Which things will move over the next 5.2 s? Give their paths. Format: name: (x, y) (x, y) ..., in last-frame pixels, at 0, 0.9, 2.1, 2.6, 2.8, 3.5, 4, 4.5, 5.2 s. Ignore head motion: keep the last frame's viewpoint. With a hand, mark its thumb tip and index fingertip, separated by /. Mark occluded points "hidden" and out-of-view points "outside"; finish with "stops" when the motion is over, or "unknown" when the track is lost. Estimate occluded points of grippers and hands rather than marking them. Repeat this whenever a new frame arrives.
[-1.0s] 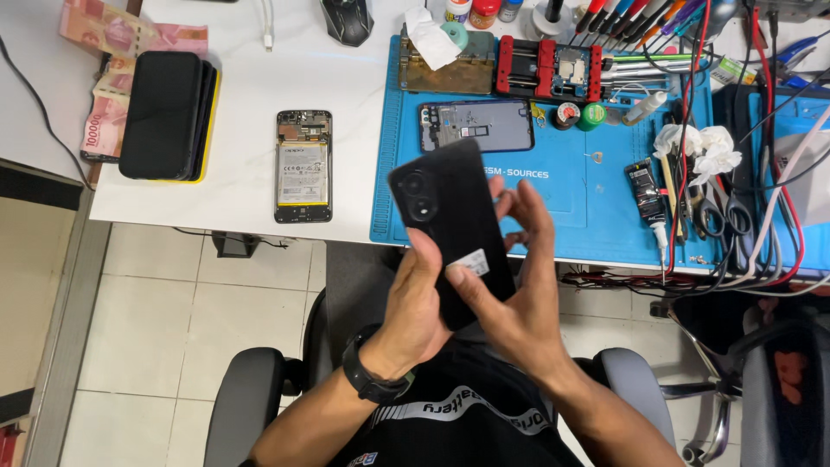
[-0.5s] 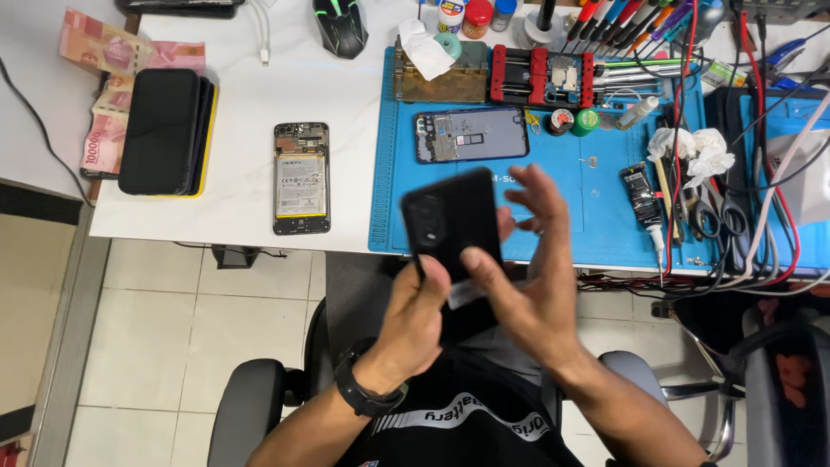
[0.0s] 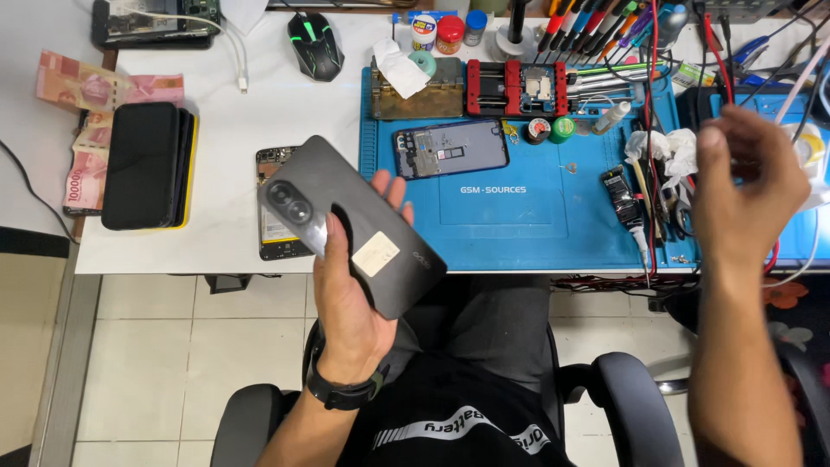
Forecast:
black Oppo smartphone: (353, 227) (336, 239) (334, 197) (315, 200) (300, 207) (324, 262) (317, 273) (324, 274) (357, 286)
crumpled white tissue: (665, 150) outside hidden hidden outside (381, 351) (440, 407) (393, 349) (447, 302)
left hand: (330, 228)/(365, 187) (324, 234)/(351, 205) (319, 192)/(355, 161) (305, 203)/(327, 163) (281, 209)/(302, 157) (296, 285)/(314, 203) (285, 297)/(305, 204) (295, 300)/(305, 217) (338, 310)/(375, 211)
right hand: (713, 137)/(725, 120) outside outside outside outside (413, 383)/(392, 358) (491, 432)/(475, 410) (402, 410)/(389, 385) (460, 325)/(455, 313)

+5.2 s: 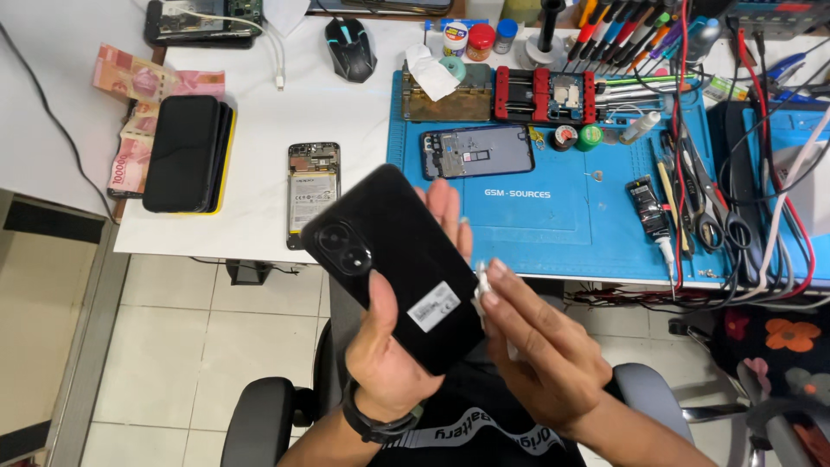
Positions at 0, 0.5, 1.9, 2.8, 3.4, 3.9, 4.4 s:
black Oppo smartphone: (396, 267) (430, 274) (480, 333) (462, 301) (443, 294) (475, 351) (449, 256)
crumpled white tissue: (484, 288) (496, 287) (519, 230) (499, 246) (470, 271) (489, 315) (546, 226)
left hand: (379, 286)/(415, 199) (407, 265)/(447, 210) (465, 323)/(489, 270) (474, 300)/(458, 297) (461, 309)/(441, 294) (499, 378)/(484, 360) (306, 331)/(431, 240)
right hand: (490, 317)/(488, 303) (495, 346)/(481, 328) (500, 291)/(488, 276) (509, 278)/(509, 262) (480, 305)/(478, 289) (493, 337)/(478, 314) (534, 228)/(548, 211)

